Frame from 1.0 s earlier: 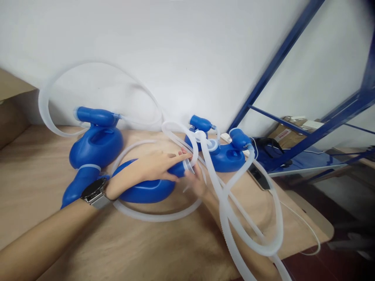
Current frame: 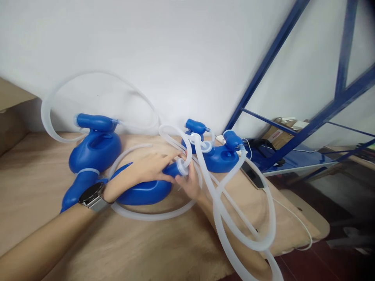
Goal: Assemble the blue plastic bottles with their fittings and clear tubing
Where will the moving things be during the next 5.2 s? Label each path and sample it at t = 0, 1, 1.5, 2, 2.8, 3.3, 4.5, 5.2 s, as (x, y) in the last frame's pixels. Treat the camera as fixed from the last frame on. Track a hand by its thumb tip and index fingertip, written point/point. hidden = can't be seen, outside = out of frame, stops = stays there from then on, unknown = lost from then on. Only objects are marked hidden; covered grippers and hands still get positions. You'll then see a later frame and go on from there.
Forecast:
left hand: (174, 179)/(182, 155) (173, 180)/(176, 163) (174, 178)/(182, 147) (174, 179)/(179, 152) (167, 189)/(164, 170) (167, 180)/(161, 173) (166, 174)/(162, 171) (164, 173)/(164, 172)
right hand: (173, 175)/(180, 153) (178, 173)/(179, 156) (173, 160)/(177, 157) (179, 167)/(179, 159) (179, 166)/(177, 158) (175, 161)/(179, 159) (165, 174)/(180, 161) (168, 168)/(185, 161)

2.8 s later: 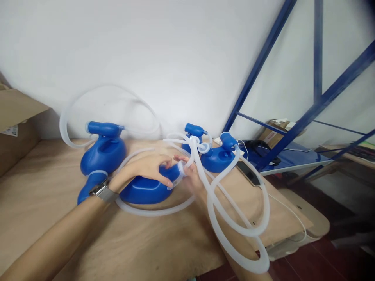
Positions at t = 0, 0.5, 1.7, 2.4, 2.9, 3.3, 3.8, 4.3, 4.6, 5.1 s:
blue plastic bottle: (148, 187) (148, 187) (147, 187) (148, 188) (148, 188) (148, 188) (150, 183) (124, 189) stops
blue funnel fitting with lid: (91, 185) (91, 185) (91, 185) (91, 185) (91, 185) (91, 185) (91, 185) (81, 198) (58, 186) outside
clear corrugated tube with cap: (155, 212) (155, 212) (153, 213) (153, 213) (154, 214) (155, 213) (157, 213) (141, 232) (141, 232) (143, 229)
left hand: (171, 185)/(167, 169) (170, 178)/(165, 172) (169, 173)/(165, 171) (167, 172)/(167, 172) (167, 172)/(167, 171) (166, 169)/(168, 170) (141, 152)/(137, 154) (100, 195)/(105, 170) (79, 188)/(95, 159) (57, 138)/(27, 113)
right hand: (180, 164)/(178, 159) (177, 160)/(180, 159) (168, 173)/(181, 161) (170, 168)/(186, 161) (171, 168)/(184, 162) (172, 167)/(183, 162) (175, 170)/(182, 159) (162, 173)/(173, 168) (135, 163)/(141, 161) unknown

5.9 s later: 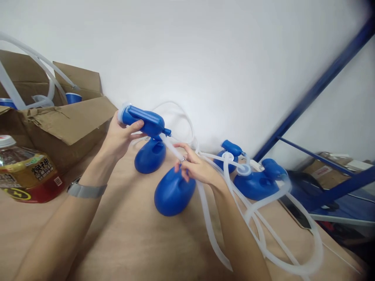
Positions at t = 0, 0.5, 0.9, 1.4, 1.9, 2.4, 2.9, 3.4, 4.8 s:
blue funnel fitting with lid: (144, 122) (147, 120) (149, 121) (161, 132) (169, 136) (197, 148) (210, 161) (214, 145) (199, 141)
clear corrugated tube with cap: (210, 230) (211, 226) (210, 225) (212, 228) (215, 233) (213, 241) (216, 238) (218, 230) (233, 186)
left hand: (146, 122)/(131, 113) (144, 122)/(128, 110) (145, 127)/(129, 110) (151, 143)/(137, 113) (158, 149)/(146, 120) (171, 159)/(166, 135) (191, 180)/(181, 156) (182, 154)/(169, 137) (173, 150)/(161, 132)
right hand: (179, 165)/(173, 147) (182, 155)/(173, 157) (182, 159)/(178, 165) (196, 152)/(189, 148) (188, 153)/(190, 145) (204, 147)/(200, 164) (213, 147)/(212, 166) (217, 144)/(206, 146) (203, 142)/(196, 144)

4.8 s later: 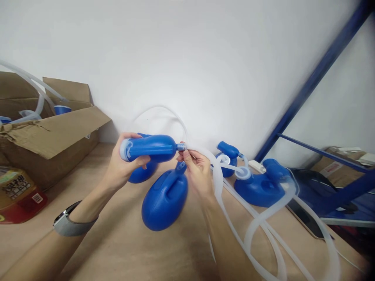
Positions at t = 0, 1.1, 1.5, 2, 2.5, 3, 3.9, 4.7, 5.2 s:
blue plastic bottle: (165, 200) (165, 200) (165, 200) (165, 200) (165, 200) (165, 200) (165, 200) (162, 200) (158, 210)
blue funnel fitting with lid: (151, 148) (157, 158) (155, 155) (159, 159) (160, 158) (169, 172) (168, 164) (151, 157) (171, 168)
clear corrugated tube with cap: (218, 195) (212, 183) (208, 235) (207, 233) (207, 234) (207, 255) (208, 256) (200, 195) (203, 211)
left hand: (150, 157)/(139, 139) (156, 173)/(144, 152) (155, 171)/(143, 150) (148, 165)/(148, 160) (150, 167)/(150, 155) (162, 182)/(161, 164) (169, 166)/(166, 163) (137, 154)/(148, 147) (158, 170)/(172, 164)
right hand: (182, 147)/(178, 149) (186, 144)/(180, 152) (182, 148)/(181, 150) (186, 144)/(185, 147) (187, 144)/(184, 151) (217, 141)/(210, 153) (216, 139)/(208, 154) (168, 197)/(175, 180) (159, 212)/(165, 192)

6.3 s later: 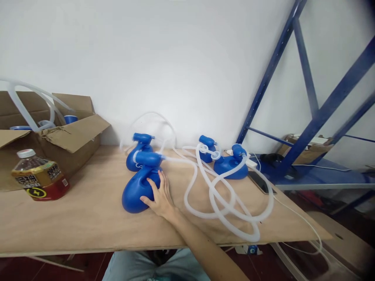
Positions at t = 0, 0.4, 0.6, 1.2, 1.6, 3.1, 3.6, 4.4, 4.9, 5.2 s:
blue plastic bottle: (140, 190) (140, 191) (140, 191) (125, 216) (105, 224) hidden (119, 147) stops
blue funnel fitting with lid: (148, 159) (148, 159) (148, 159) (130, 175) (94, 182) hidden (121, 132) stops
clear corrugated tube with cap: (190, 209) (190, 209) (190, 209) (194, 213) (190, 214) hidden (82, 197) (117, 146) stops
blue plastic bottle: (230, 167) (230, 167) (230, 167) (230, 167) (230, 167) (232, 166) (212, 169) (188, 171) (185, 173) (185, 172)
blue funnel fitting with lid: (239, 151) (239, 151) (239, 151) (239, 151) (239, 151) (239, 152) (219, 153) (195, 149) (194, 154) (194, 153)
clear corrugated tube with cap: (213, 186) (213, 186) (213, 186) (213, 186) (213, 186) (224, 185) (208, 184) (203, 178) (196, 178) (197, 180)
right hand: (139, 198)/(147, 178) (140, 198)/(147, 178) (140, 198)/(147, 178) (125, 246)/(133, 200) (130, 259)/(125, 216) (210, 160)/(220, 150) (193, 163)/(196, 150) (182, 164)/(175, 154) (176, 164)/(169, 163) (177, 165)/(169, 160)

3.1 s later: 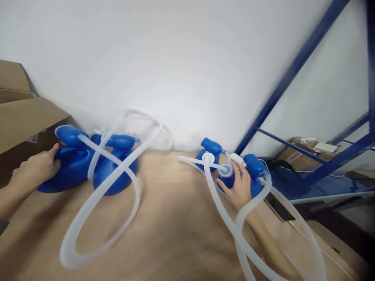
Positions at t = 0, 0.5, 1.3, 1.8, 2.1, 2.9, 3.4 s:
blue plastic bottle: (244, 183) (220, 188) (188, 197) (182, 201) (183, 202) (185, 198) (187, 198)
blue funnel fitting with lid: (255, 165) (231, 168) (199, 168) (194, 177) (194, 177) (203, 177) (204, 173)
clear corrugated tube with cap: (240, 221) (219, 224) (222, 238) (206, 238) (208, 243) (212, 245) (219, 246)
right hand: (218, 177)/(231, 163) (195, 182)/(198, 161) (179, 188)/(169, 173) (170, 196)/(159, 190) (172, 196)/(160, 186) (165, 210)/(168, 186) (169, 206)/(170, 183)

